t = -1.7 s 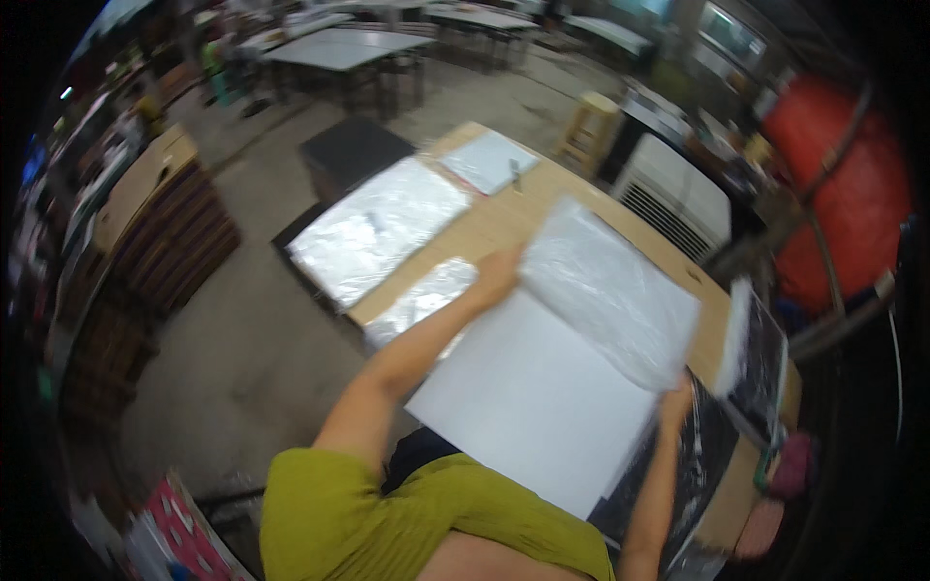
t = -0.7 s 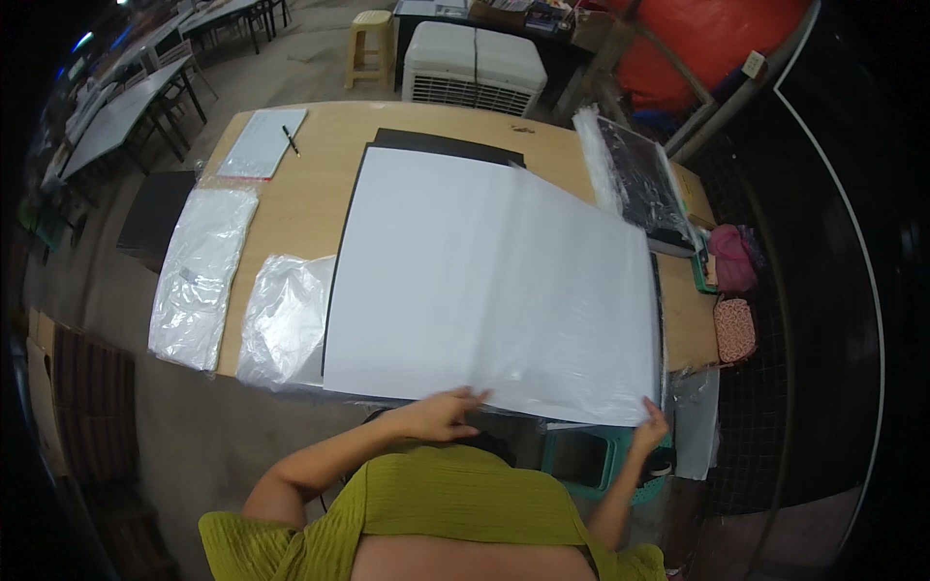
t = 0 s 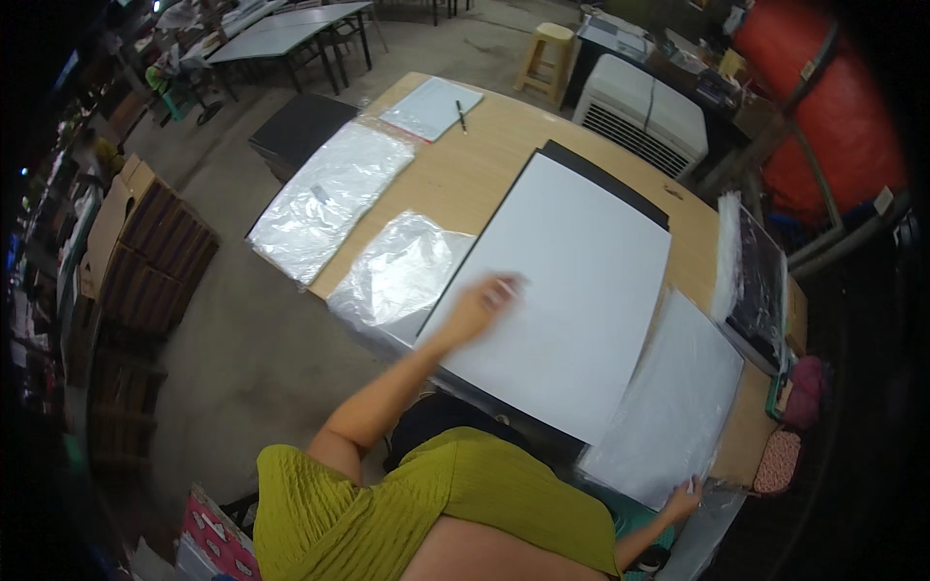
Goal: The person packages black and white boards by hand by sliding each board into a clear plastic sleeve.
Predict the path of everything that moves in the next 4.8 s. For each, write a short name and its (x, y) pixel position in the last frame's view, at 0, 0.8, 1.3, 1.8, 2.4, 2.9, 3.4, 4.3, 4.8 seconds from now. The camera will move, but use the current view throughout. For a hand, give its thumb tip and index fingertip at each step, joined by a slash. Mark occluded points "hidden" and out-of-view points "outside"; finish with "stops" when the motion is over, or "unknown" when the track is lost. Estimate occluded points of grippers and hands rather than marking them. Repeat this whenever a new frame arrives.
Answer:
clear plastic sleeve: (400, 276) (392, 280) (379, 265) (379, 265) (385, 272) (369, 255) (379, 239) (372, 250) (376, 239)
left hand: (513, 300)/(520, 280) (410, 245)/(409, 241) (400, 213)/(391, 186) (361, 167)/(358, 156) (406, 258)/(406, 245) (396, 219)/(396, 185) (422, 237)/(409, 201) (435, 206)/(420, 199) (427, 204)/(423, 189)
right hand: (687, 481)/(694, 478) (443, 261)/(438, 251) (470, 281)/(466, 268) (472, 291)/(469, 278) (461, 284)/(457, 271) (425, 222)/(436, 202) (465, 202)/(469, 202) (444, 219)/(450, 203) (455, 205)/(460, 203)

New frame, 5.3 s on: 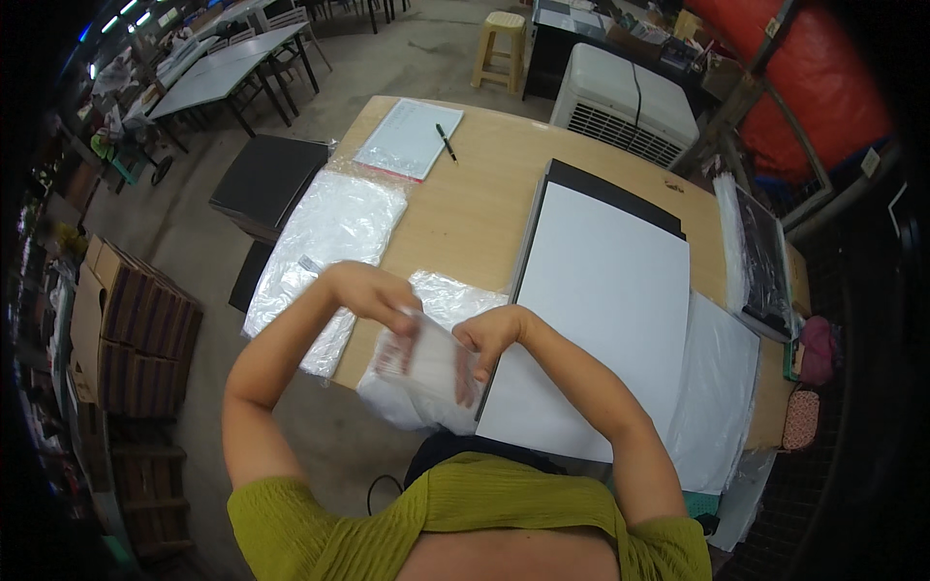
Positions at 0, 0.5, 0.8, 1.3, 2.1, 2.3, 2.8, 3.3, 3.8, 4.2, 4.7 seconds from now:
black and white board: (596, 312) (596, 312) (596, 312) (596, 312) (608, 346) (624, 396) (726, 383) (592, 382) (634, 375) (713, 410) (703, 402)
clear plastic sleeve: (424, 370) (466, 419) (578, 469) (690, 500) (596, 467) (644, 504) (834, 436) (628, 365) (637, 377) (712, 410) (703, 402)
left hand: (410, 335)/(397, 340) (439, 383)/(461, 361) (501, 410)/(548, 395) (487, 321)/(626, 349) (487, 434)/(489, 381) (524, 427)/(520, 336) (728, 151)/outside (452, 372)/(458, 344) (473, 452)/(503, 429) (641, 507)/(653, 473) (426, 310)/(426, 305)
right hand: (480, 388)/(473, 391) (724, 352)/(698, 347) (737, 435)/(721, 429) (726, 490)/(719, 491) (667, 457)/(666, 443) (724, 458)/(733, 434) (860, 388)/(886, 343) (665, 427)/(668, 396) (656, 494)/(654, 477) (731, 501)/(732, 485) (739, 418)/(743, 407)

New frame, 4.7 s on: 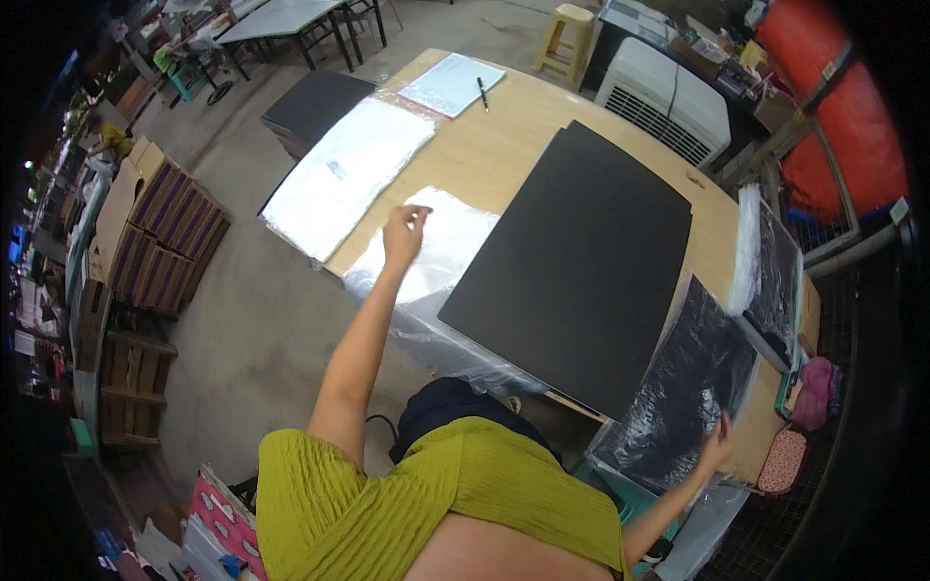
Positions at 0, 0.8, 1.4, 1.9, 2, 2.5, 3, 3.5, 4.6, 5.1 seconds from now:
black and white board: (683, 389) (645, 308) stops
clear plastic sleeve: (683, 389) (645, 308) stops
black and white board: (574, 269) (574, 269) (574, 269) (574, 269) (574, 269) (574, 269) (574, 269) (574, 269) (623, 305) (605, 270)
clear plastic sleeve: (433, 261) (430, 245) (426, 237) (362, 253) (305, 212) (421, 356) (299, 365) (527, 324) (609, 293) (689, 143)
left hand: (428, 211)/(429, 208) (456, 221)/(440, 190) (464, 184)/(454, 176) (358, 215)/(366, 264) (262, 175)/(295, 221) (318, 320)/(347, 330) (155, 312)/(135, 279) (397, 259)/(401, 284) (447, 207)/(493, 95) (525, 59)/(539, 23)
right hand: (718, 423)/(725, 413) (475, 208)/(478, 197) (501, 182)/(506, 182) (445, 317)/(433, 323) (510, 322)/(492, 335) (482, 274)/(467, 285) (526, 250)/(511, 252) (685, 334)/(680, 328) (744, 422)/(769, 407) (794, 249)/(808, 212)

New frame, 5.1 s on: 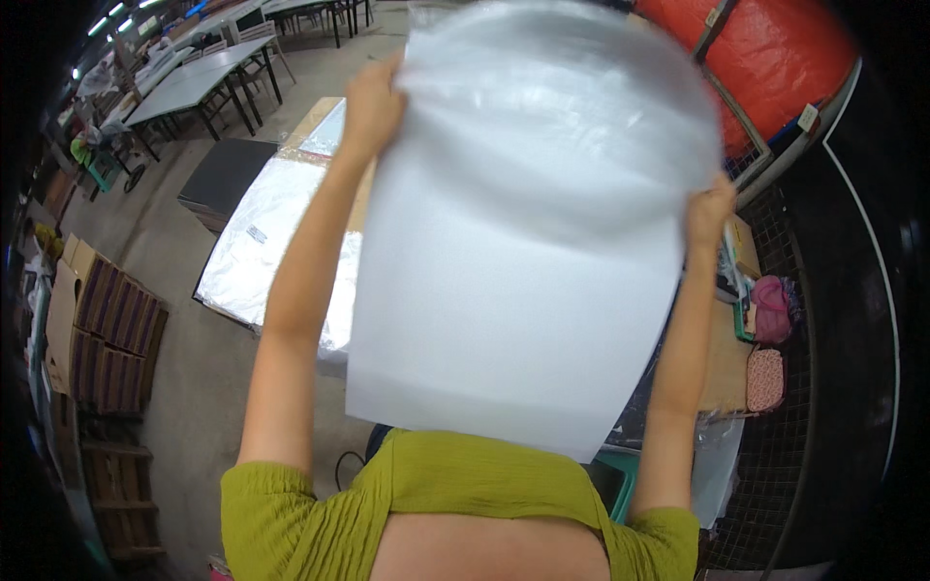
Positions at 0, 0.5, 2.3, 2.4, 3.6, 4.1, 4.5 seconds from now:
black and white board: (516, 261) (481, 268) (634, 336) stops
clear plastic sleeve: (559, 123) (481, 254) (634, 336) stops
clear plastic sleeve: (349, 275) (349, 275) (360, 302) (361, 301) (473, 351) (463, 317) (502, 313)
left hand: (396, 91)/(404, 54) (335, 363)/(343, 316) (353, 235)/(341, 211) (355, 235)/(345, 211) (333, 355)/(350, 353) (278, 198)/(348, 175) (366, 186)/(397, 173)
right hand: (691, 185)/(696, 148) (595, 413)/(590, 377) (372, 233)/(372, 225) (375, 230)/(376, 223) (572, 322)/(556, 347) (649, 432)/(629, 443) (657, 417)/(646, 427)

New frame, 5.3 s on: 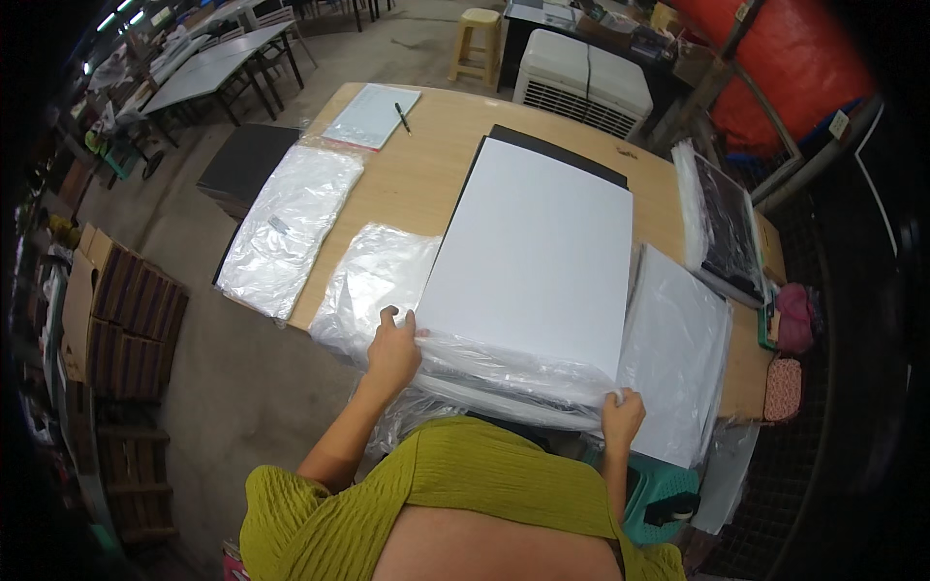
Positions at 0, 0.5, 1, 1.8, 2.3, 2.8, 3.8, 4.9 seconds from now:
black and white board: (530, 261) (579, 322) (595, 225) (525, 286) (653, 319) (676, 359) (703, 339) (703, 339)
clear plastic sleeve: (509, 381) (568, 381) (695, 118) (540, 249) (654, 319) (676, 359) (703, 339) (703, 339)
clear plastic sleeve: (371, 288) (371, 288) (371, 288) (371, 288) (371, 288) (371, 288) (379, 289) (474, 283)
left hand: (413, 340)/(415, 309) (379, 318)/(411, 193) outside (373, 327)/(386, 286) (535, 410)/(566, 391) (530, 331)/(541, 314) (375, 246)/(371, 242) (288, 283)/(327, 275)
right hand: (618, 395)/(622, 392) (722, 388)/(740, 365) (821, 213)/(800, 144) (614, 387)/(614, 351) (686, 455)/(684, 437) (686, 451)/(699, 438) (414, 235)/(412, 220) (555, 329)/(528, 343)

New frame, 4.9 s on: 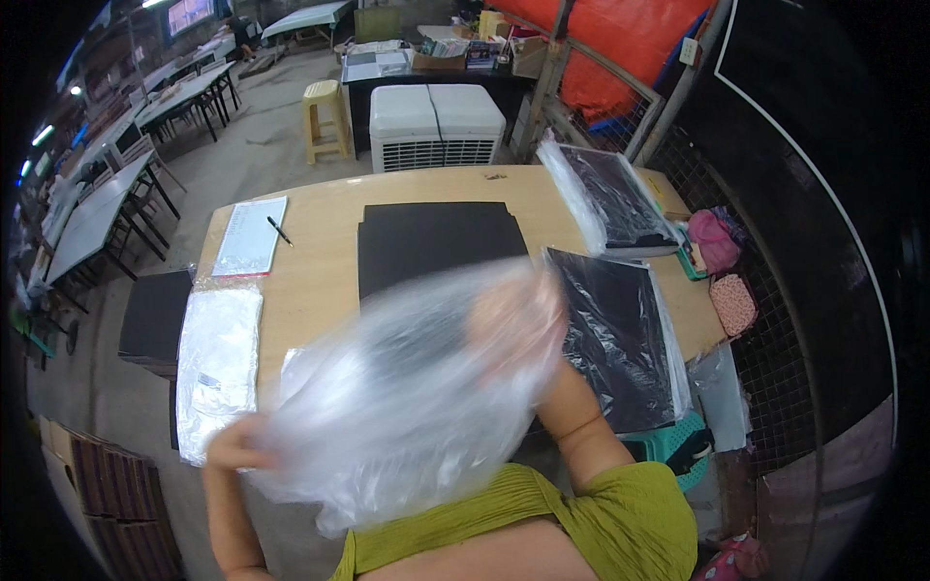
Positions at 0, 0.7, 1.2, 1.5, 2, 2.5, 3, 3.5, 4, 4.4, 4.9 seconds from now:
black and white board: (436, 261) (436, 261) (436, 261) (436, 261) (452, 327) (507, 378) (490, 297) (448, 387) (552, 341) (629, 341) (625, 343)
clear plastic sleeve: (407, 392) (571, 440) (560, 418) (506, 411) (485, 437) (497, 415) (571, 194) (437, 335) (549, 329) (621, 336) (622, 340)
left hand: (251, 459)/(279, 437) (362, 420)/(375, 356) (387, 405)/(405, 383) (402, 404)/(394, 400) (386, 452)/(365, 419) (323, 410)/(301, 339) (246, 140)/(227, 108) (345, 433)/(339, 398) (493, 454)/(497, 424) (592, 468)/(596, 428) (575, 413)/(578, 390)
right hand: (496, 402)/(479, 424) (656, 479)/(633, 481) (685, 458)/(673, 456) (629, 387)/(627, 385) (579, 406)/(580, 394) (681, 400)/(656, 375) (701, 175)/(708, 133) (581, 384)/(563, 357) (662, 406)/(649, 399) (696, 408)/(707, 405) (650, 414)/(655, 414)

